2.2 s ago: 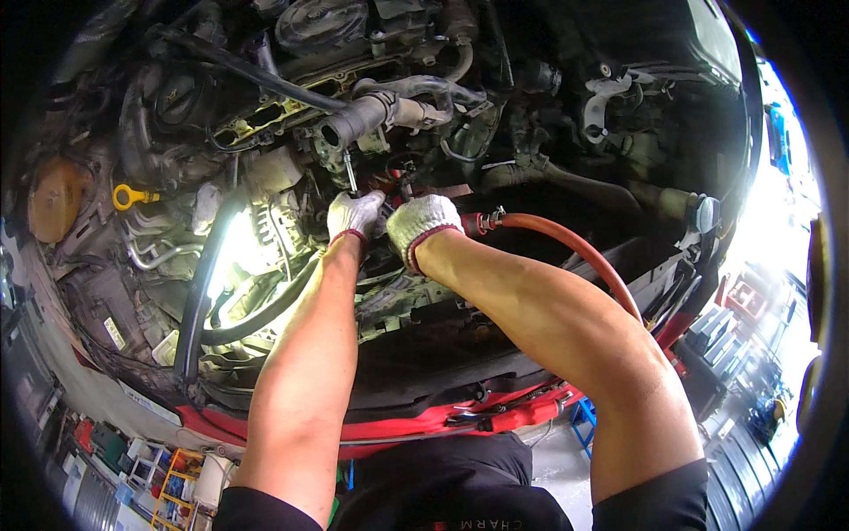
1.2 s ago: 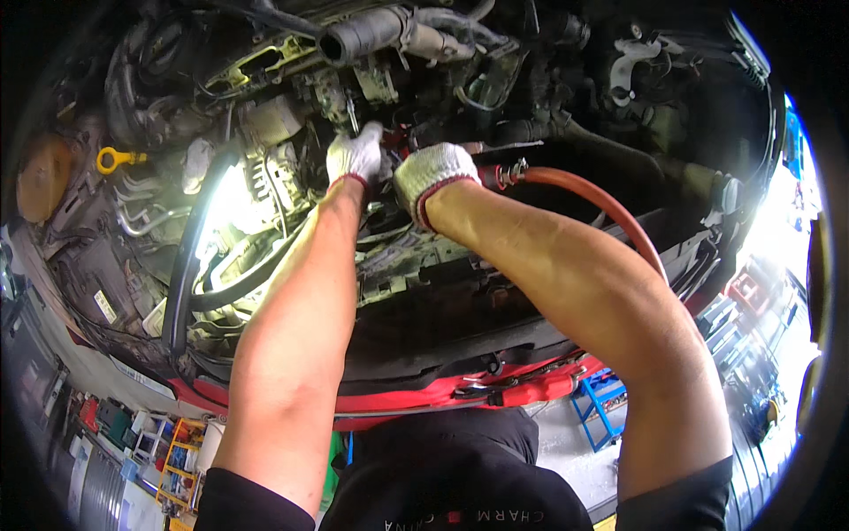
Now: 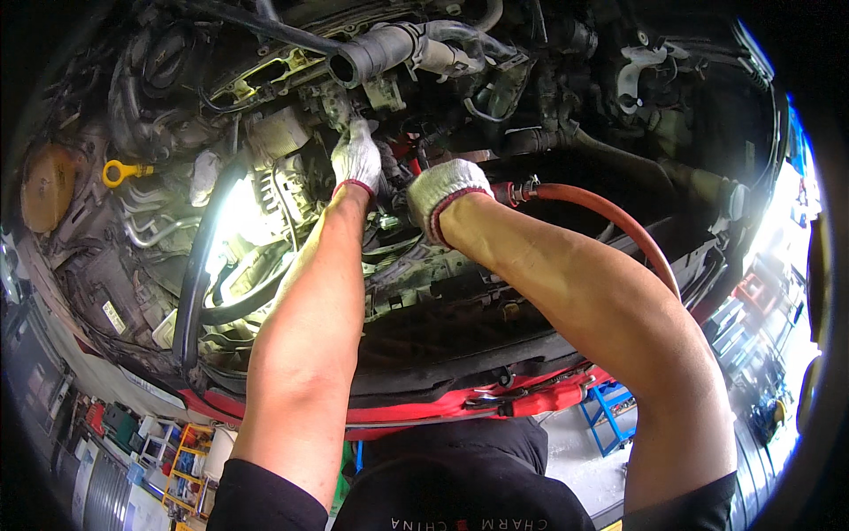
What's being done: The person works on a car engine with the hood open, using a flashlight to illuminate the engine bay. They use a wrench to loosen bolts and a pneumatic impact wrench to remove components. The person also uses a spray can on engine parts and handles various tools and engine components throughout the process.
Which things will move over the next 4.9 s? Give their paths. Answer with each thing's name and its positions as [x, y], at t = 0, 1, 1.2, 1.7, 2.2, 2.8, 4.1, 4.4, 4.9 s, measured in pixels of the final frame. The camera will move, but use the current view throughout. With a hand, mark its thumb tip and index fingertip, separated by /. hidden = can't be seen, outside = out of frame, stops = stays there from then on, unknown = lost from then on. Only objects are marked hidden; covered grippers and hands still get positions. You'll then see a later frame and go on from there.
green pneumatic ratchet wrench: [405, 206] [432, 209] [430, 209] [431, 216] [433, 213] [436, 211] [459, 210] stops
orange air hose: [621, 219] [602, 218] [603, 219] [606, 222] [599, 212] [600, 218] [595, 201] [592, 199] [589, 196]
left hand: [365, 118]/[368, 130] [399, 138]/[397, 151] [396, 139]/[395, 153] [395, 137]/[396, 149] [395, 135]/[393, 148] [400, 134]/[390, 143] [407, 131]/[402, 140] [407, 127]/[399, 130] [405, 113]/[408, 128]
right hand: [436, 213]/[434, 207] [454, 210]/[452, 209] [451, 211]/[450, 210] [451, 211]/[452, 211] [450, 207]/[453, 207] [449, 213]/[450, 209] [462, 209]/[467, 208] stops

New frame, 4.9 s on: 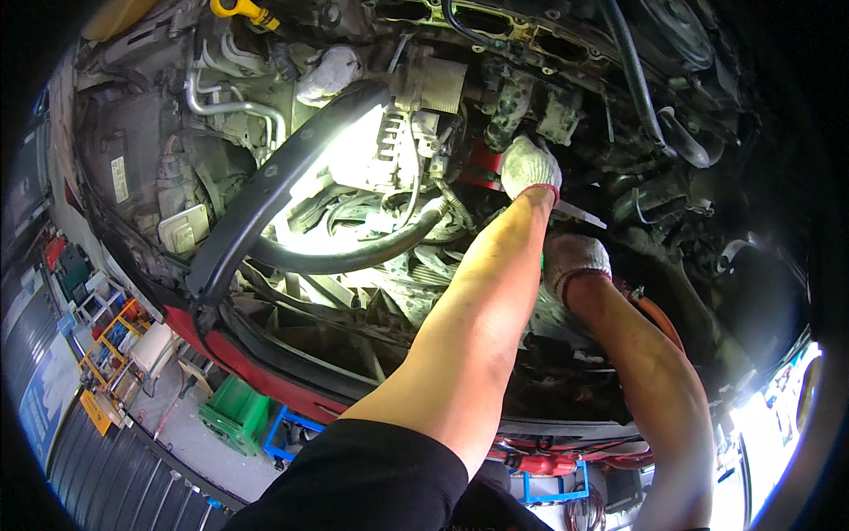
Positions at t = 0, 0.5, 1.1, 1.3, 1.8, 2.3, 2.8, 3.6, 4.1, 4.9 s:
green pneumatic ratchet wrench: [544, 262] [526, 260] [514, 252] [512, 251] [513, 254] [514, 255] [509, 261] [515, 275] [553, 291] [669, 418]
orange air hose: [658, 319] [659, 333] [657, 335] [659, 334] [656, 341] [654, 335] [647, 325] [667, 342] hidden hidden
left hand: [551, 141]/[541, 154] [546, 149]/[533, 152] [534, 139]/[522, 147] [537, 141]/[525, 149] [539, 144]/[526, 146] [540, 146]/[527, 145] [528, 147]/[529, 150] [527, 143]/[533, 149] [506, 180]/[500, 191] [461, 167]/[477, 160]
right hand: [559, 261]/[560, 262] [554, 264]/[553, 265] [543, 260]/[542, 258] [546, 262]/[544, 260] [544, 260]/[544, 258] [549, 273]/[547, 263] [555, 283]/[550, 267] [574, 303]/[568, 289] [597, 336]/[598, 312] [651, 467]/[689, 439]

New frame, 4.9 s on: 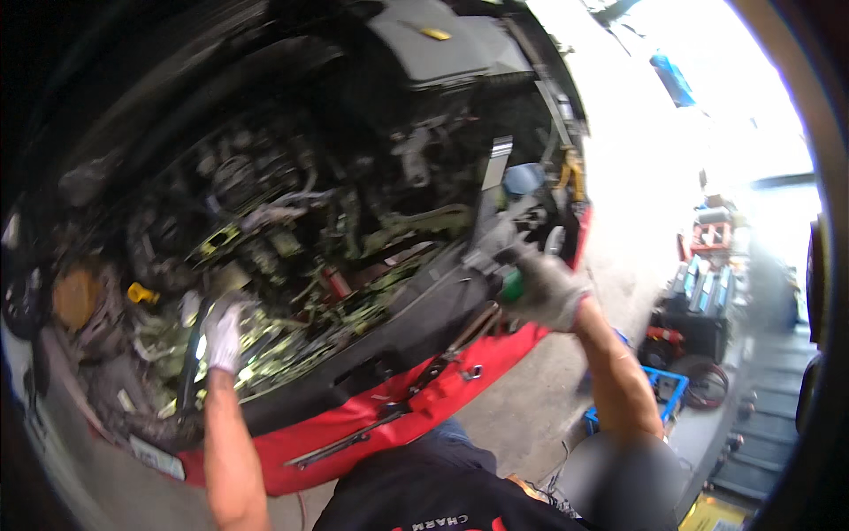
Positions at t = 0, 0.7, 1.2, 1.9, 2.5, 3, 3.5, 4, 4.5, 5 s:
green pneumatic ratchet wrench: [501, 272] [549, 206] [539, 196] [547, 217] stops
left hand: [238, 304]/[244, 297] [294, 231]/[280, 242] [300, 247]/[298, 261] [286, 291]/[281, 273] [253, 247]/[247, 265] [261, 242]/[252, 257] [260, 250]/[249, 262] [263, 249]/[256, 260] [252, 246]/[248, 256] [271, 240]/[252, 252]
right hand: [503, 304]/[498, 258] [549, 225]/[558, 212] [563, 204]/[573, 184] [291, 269]/[291, 279] [293, 272]/[302, 273] [292, 252]/[293, 243] [276, 254]/[282, 251] [277, 258]/[278, 251] [286, 270]/[286, 263] [294, 278]/[298, 267]

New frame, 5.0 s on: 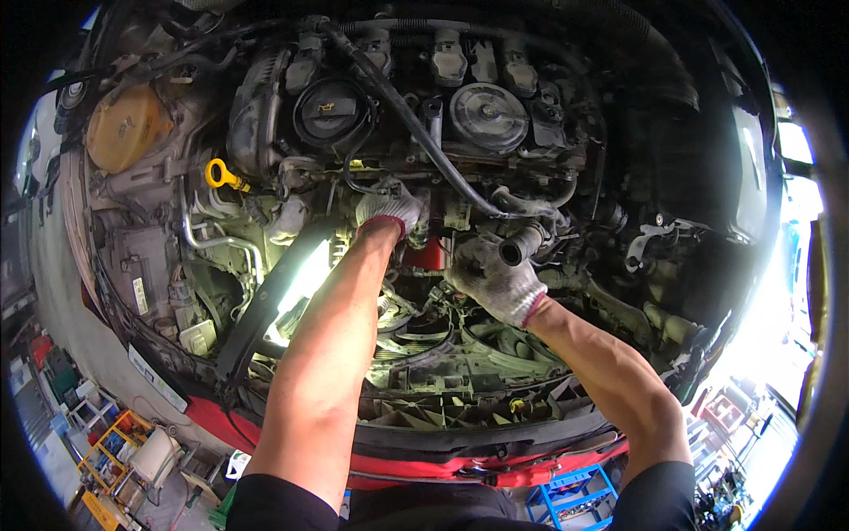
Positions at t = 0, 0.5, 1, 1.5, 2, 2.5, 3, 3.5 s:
small metal bolts: hidden [518, 404] outside [481, 530] [485, 527] [558, 477] hidden hidden
left hand: [434, 195]/[395, 187] [446, 285]/[432, 297] outside outside outside/[473, 530] [438, 494]/[426, 490] [482, 504]/[472, 504] [464, 502]/[454, 502]
right hand: [455, 278]/[465, 266] [523, 450]/[538, 436] outside/[462, 522] [487, 530]/[474, 522] [506, 521]/[497, 523] [563, 480]/[563, 479] [565, 472]/[559, 473] [540, 477]/[532, 475]

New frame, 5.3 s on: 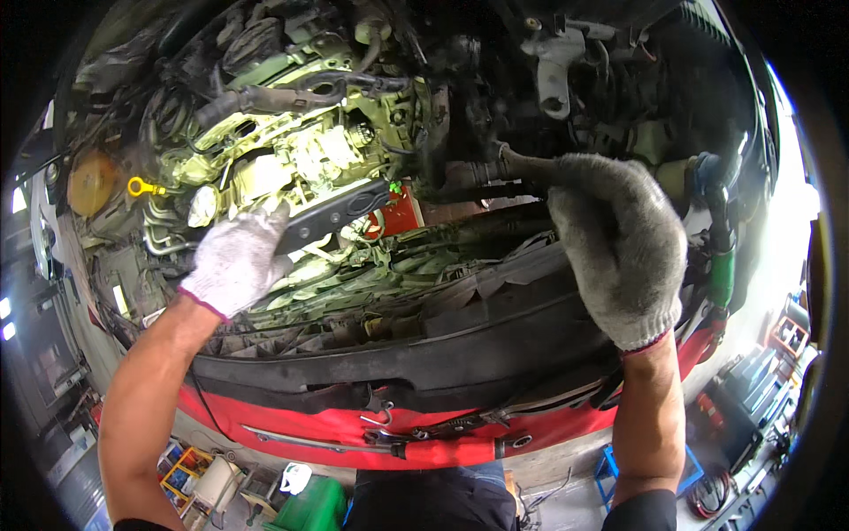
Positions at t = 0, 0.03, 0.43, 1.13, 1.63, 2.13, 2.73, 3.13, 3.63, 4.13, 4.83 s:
black LED work light bar: [312, 226] [319, 223] [351, 216] [341, 220] [333, 218] [329, 219] [319, 231] [325, 243] [302, 245] [263, 261] [209, 306]
left hand: [274, 262]/[270, 210] [286, 256]/[291, 205] [328, 251]/[316, 224] [327, 258]/[319, 219] [308, 254]/[310, 216] [305, 258]/[304, 217] [298, 268]/[294, 226] [287, 282]/[299, 225] [262, 280]/[275, 227] [212, 300]/[226, 261] [177, 351]/[174, 312]
right hand: [569, 198]/[572, 167] [572, 196]/[575, 165] [559, 196]/[563, 165] [630, 250]/[632, 227] [618, 265]/[620, 242] [605, 252]/[606, 228] [571, 215]/[570, 188] [563, 211]/[563, 182] [559, 195]/[560, 176] [561, 192]/[567, 179] [335, 202]/[353, 203]

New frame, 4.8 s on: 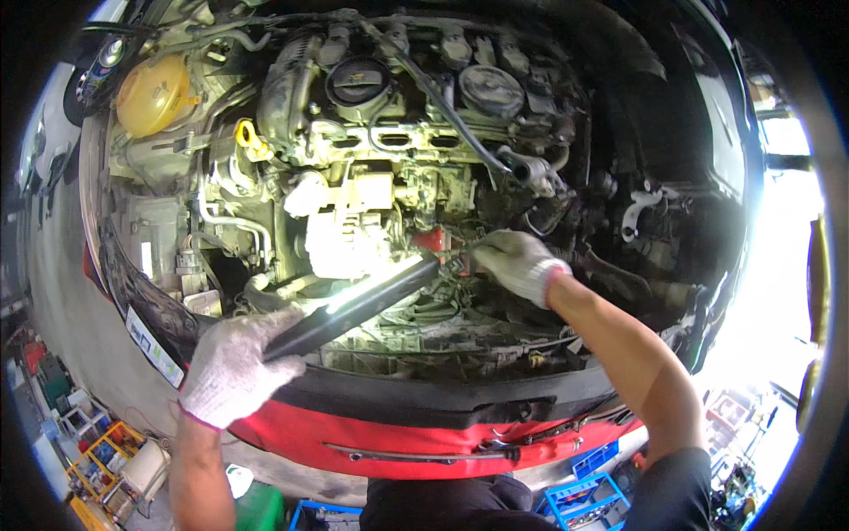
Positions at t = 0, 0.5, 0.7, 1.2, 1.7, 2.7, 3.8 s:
black LED work light bar: [338, 316] [326, 305] [336, 297] [339, 297] [331, 300] [428, 288] [359, 296]
left hand: [302, 365]/[294, 315] [298, 361]/[285, 315] [295, 360]/[285, 309] [290, 358]/[288, 308] [302, 350]/[297, 305] [396, 308]/[408, 265] [339, 315]/[356, 270]
right hand: [480, 252]/[481, 254] [408, 219]/[426, 226] [422, 229]/[440, 229] [417, 222]/[429, 221] [426, 220]/[441, 226] [608, 334]/[611, 314] unknown

